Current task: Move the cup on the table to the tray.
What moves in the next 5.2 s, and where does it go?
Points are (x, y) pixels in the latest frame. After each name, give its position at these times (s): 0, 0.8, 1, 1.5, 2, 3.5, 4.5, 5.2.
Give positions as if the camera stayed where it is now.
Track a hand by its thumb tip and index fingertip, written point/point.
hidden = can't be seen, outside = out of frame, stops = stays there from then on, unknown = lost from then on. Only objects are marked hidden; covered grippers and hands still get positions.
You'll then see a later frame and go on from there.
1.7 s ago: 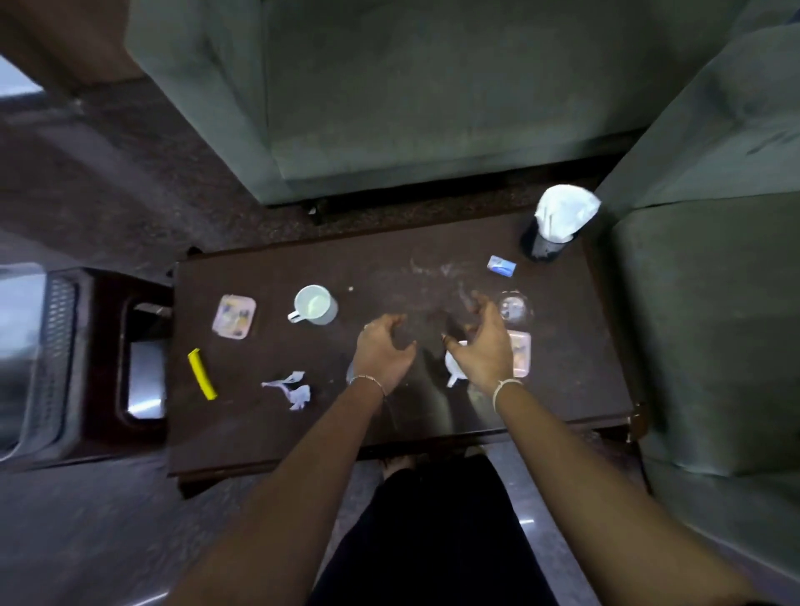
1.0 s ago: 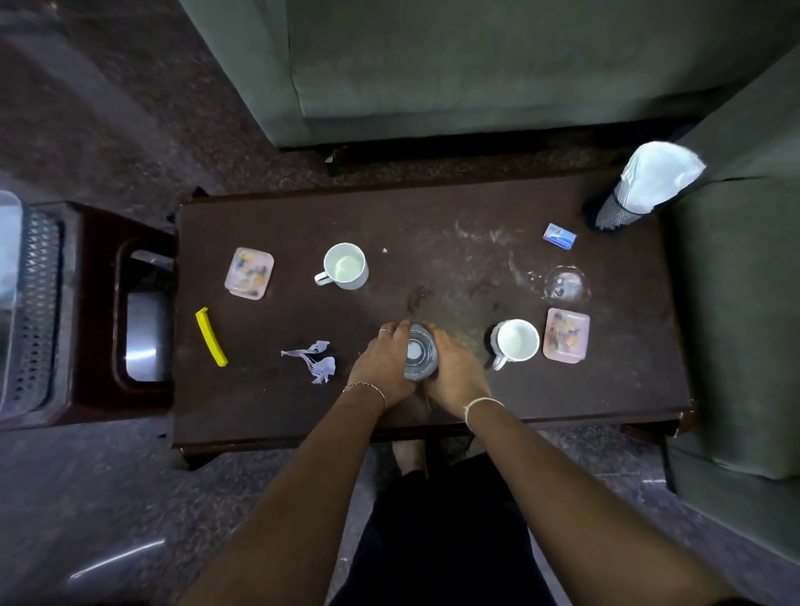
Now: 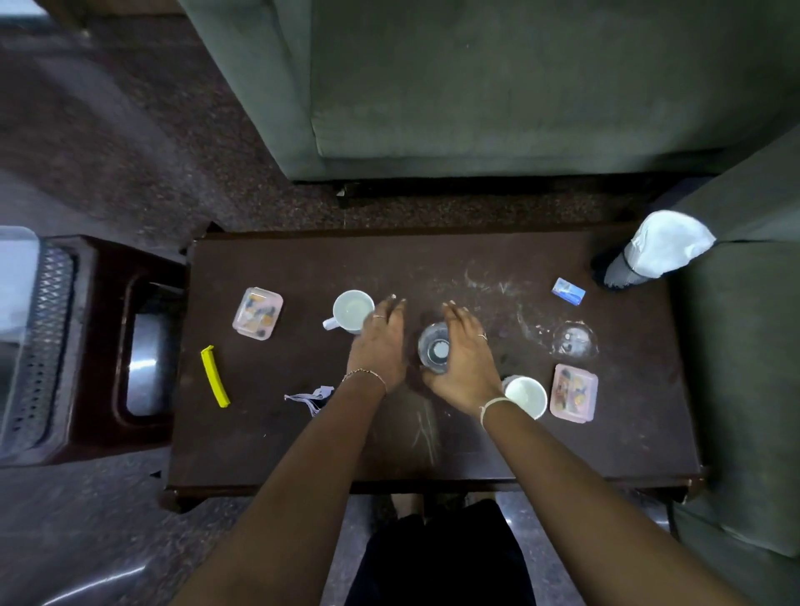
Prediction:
pale greenish-white mug: (352, 311) (354, 322) (356, 347) (436, 431) (456, 444) outside outside outside
white mug with dark print: (525, 397) (525, 397) (525, 397) (526, 402) (520, 394) outside outside outside
left hand: (403, 354)/(398, 296) (364, 339)/(344, 302) (371, 368)/(345, 327) (463, 457)/(426, 412) (483, 467)/(448, 425) outside outside outside
right hand: (417, 371)/(447, 307) (376, 344)/(377, 301) (394, 376)/(387, 332) (507, 419)/(555, 396) (502, 411)/(531, 396) outside outside outside

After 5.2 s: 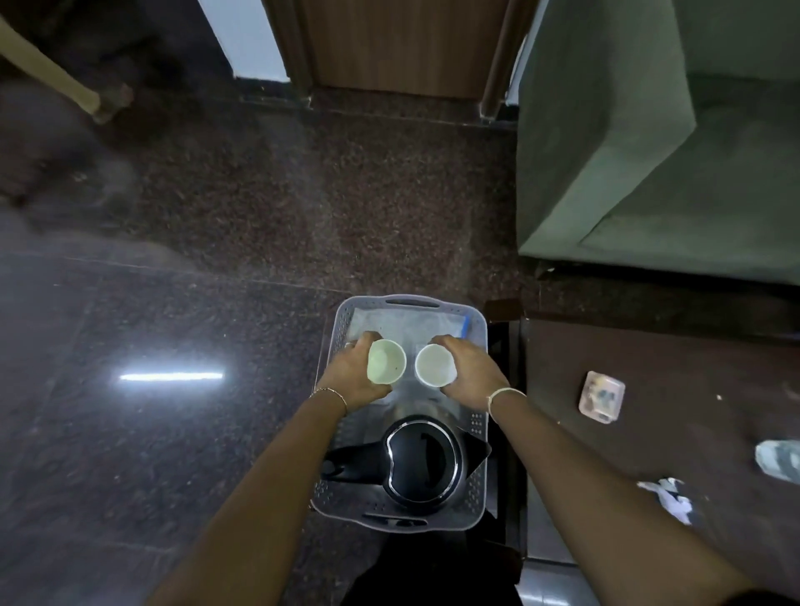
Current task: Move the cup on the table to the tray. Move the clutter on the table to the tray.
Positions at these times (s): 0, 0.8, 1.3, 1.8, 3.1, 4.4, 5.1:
small pink lidded box: (602, 397) (602, 397) (602, 397) (602, 397) (555, 407) (578, 411) (393, 340)
yellow bag clip: (564, 452) (564, 452) (564, 452) (564, 452) (564, 452) (635, 408) (515, 349)
left hand: (391, 390)/(379, 343) (394, 399)/(387, 344) (539, 365)/(530, 338) (611, 412)/(600, 396) (570, 414)/(556, 403) (582, 417)/(567, 401) (389, 342)/(378, 332)
right hand: (438, 387)/(432, 345) (446, 392)/(438, 338) (581, 429)/(575, 376) (653, 443)/(651, 403) (601, 403)/(600, 429) (633, 415)/(624, 413) (504, 352)/(514, 356)

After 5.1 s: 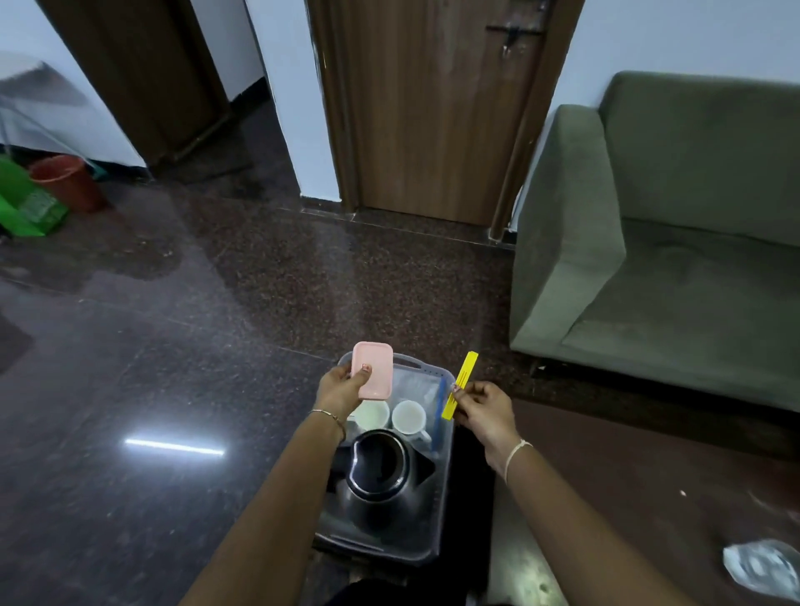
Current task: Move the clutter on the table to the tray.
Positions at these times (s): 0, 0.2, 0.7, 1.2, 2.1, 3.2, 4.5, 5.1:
small pink lidded box: (372, 370) (347, 372) (363, 373) (363, 378) (359, 378) stops
yellow bag clip: (459, 385) (430, 375) (416, 377) (415, 378) (441, 422) (455, 446) stops
white bag clip: (630, 586) (630, 586) (630, 586) (630, 586) (630, 586) (630, 586) (619, 579) (710, 604)
left hand: (369, 370)/(364, 366) (342, 369)/(330, 369) (356, 369)/(341, 370) (347, 377)/(348, 366) (349, 395)/(355, 377) (485, 396)/(486, 379) (593, 590)/(598, 590) (696, 605)/(691, 595)
right hand: (452, 388)/(459, 392) (424, 380)/(430, 381) (412, 383)/(417, 386) (410, 386)/(417, 388) (440, 428)/(445, 431) (533, 460)/(533, 466) (639, 591)/(629, 572) outside

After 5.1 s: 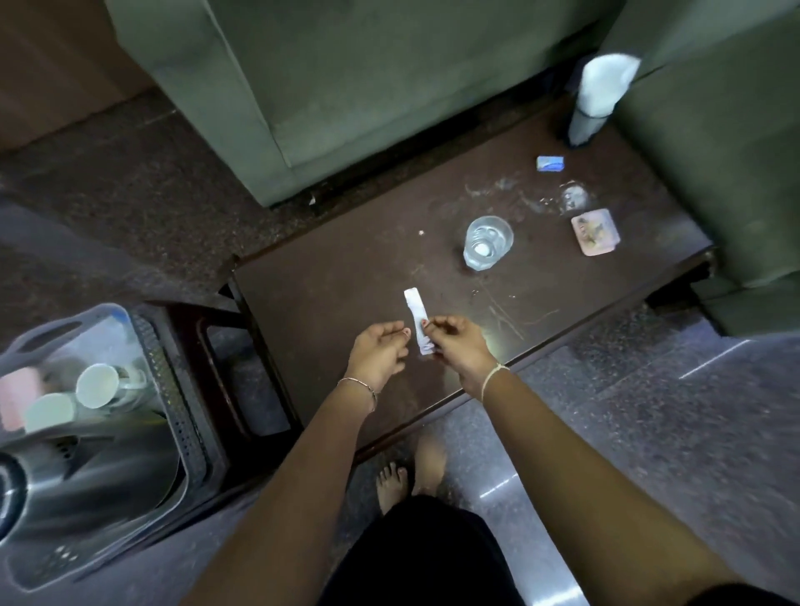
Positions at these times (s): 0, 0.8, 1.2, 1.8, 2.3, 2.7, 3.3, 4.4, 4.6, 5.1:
small pink lidded box: (595, 231) (595, 231) (595, 231) (595, 220) (622, 152) (487, 189) (151, 322) (12, 342) (49, 351) (76, 361)
white bag clip: (419, 321) (575, 228) (584, 208) (572, 208) (558, 166) (408, 215) (68, 402) outside outside outside
left hand: (408, 331)/(407, 325) (575, 240)/(580, 228) (585, 214)/(589, 207) (576, 210)/(570, 206) (565, 174)/(556, 169) (411, 222)/(408, 208) (67, 414)/(75, 389) outside outside outside
right hand: (420, 325)/(425, 328) (591, 232)/(585, 239) (619, 245)/(636, 226) (592, 216)/(615, 207) (651, 123)/(611, 137) (479, 193)/(460, 198) (133, 332)/(172, 326) (30, 333)/(46, 325) (57, 342)/(89, 331) (91, 347)/(107, 347)

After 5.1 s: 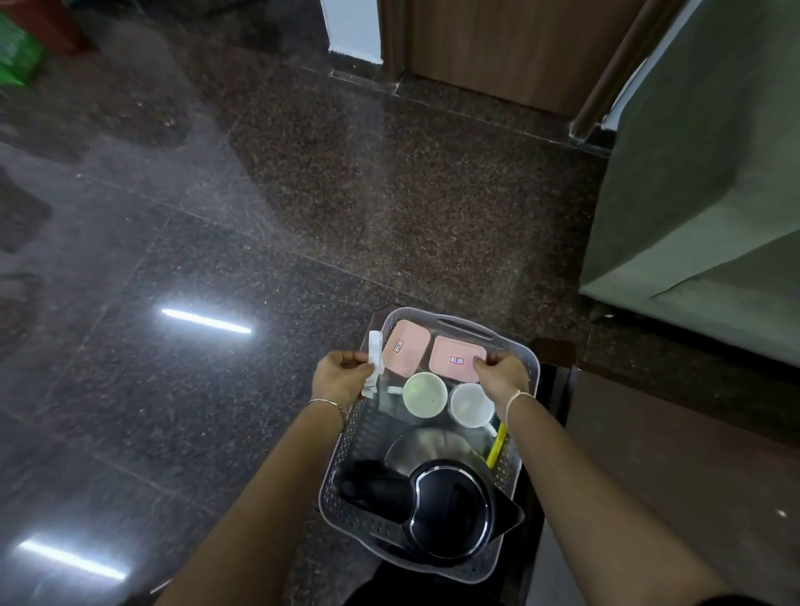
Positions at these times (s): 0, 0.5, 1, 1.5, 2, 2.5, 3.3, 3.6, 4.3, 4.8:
left hand: (370, 369)/(368, 363) (380, 384)/(374, 383) (386, 386)/(395, 378) (644, 481)/(662, 491) outside outside outside outside outside outside
right hand: (474, 359)/(476, 362) (484, 376)/(482, 370) (508, 396)/(506, 383) (702, 522)/(701, 509) outside outside outside outside outside outside

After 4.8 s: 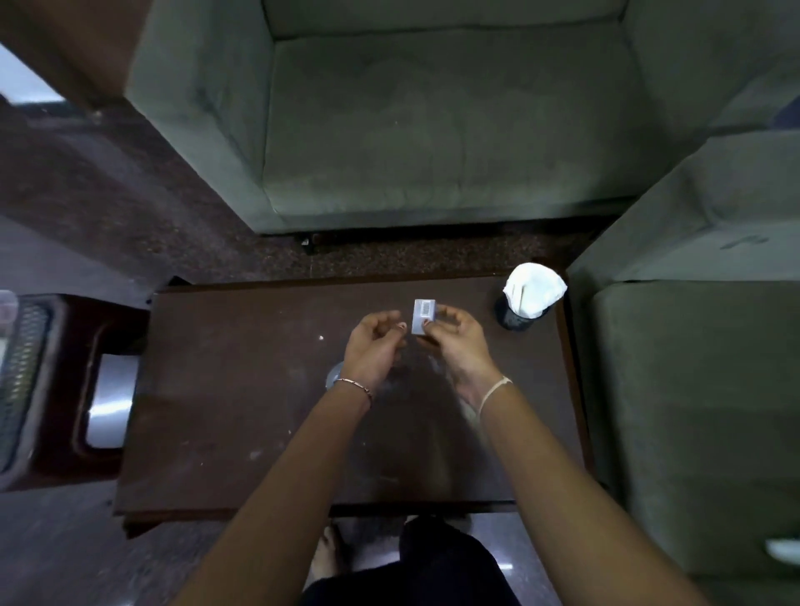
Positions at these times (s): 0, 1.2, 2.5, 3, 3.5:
small blue and white box: (424, 316) outside outside outside outside
left hand: (403, 326)/(401, 316) outside outside outside outside
right hand: (422, 325)/(428, 312) outside outside outside outside

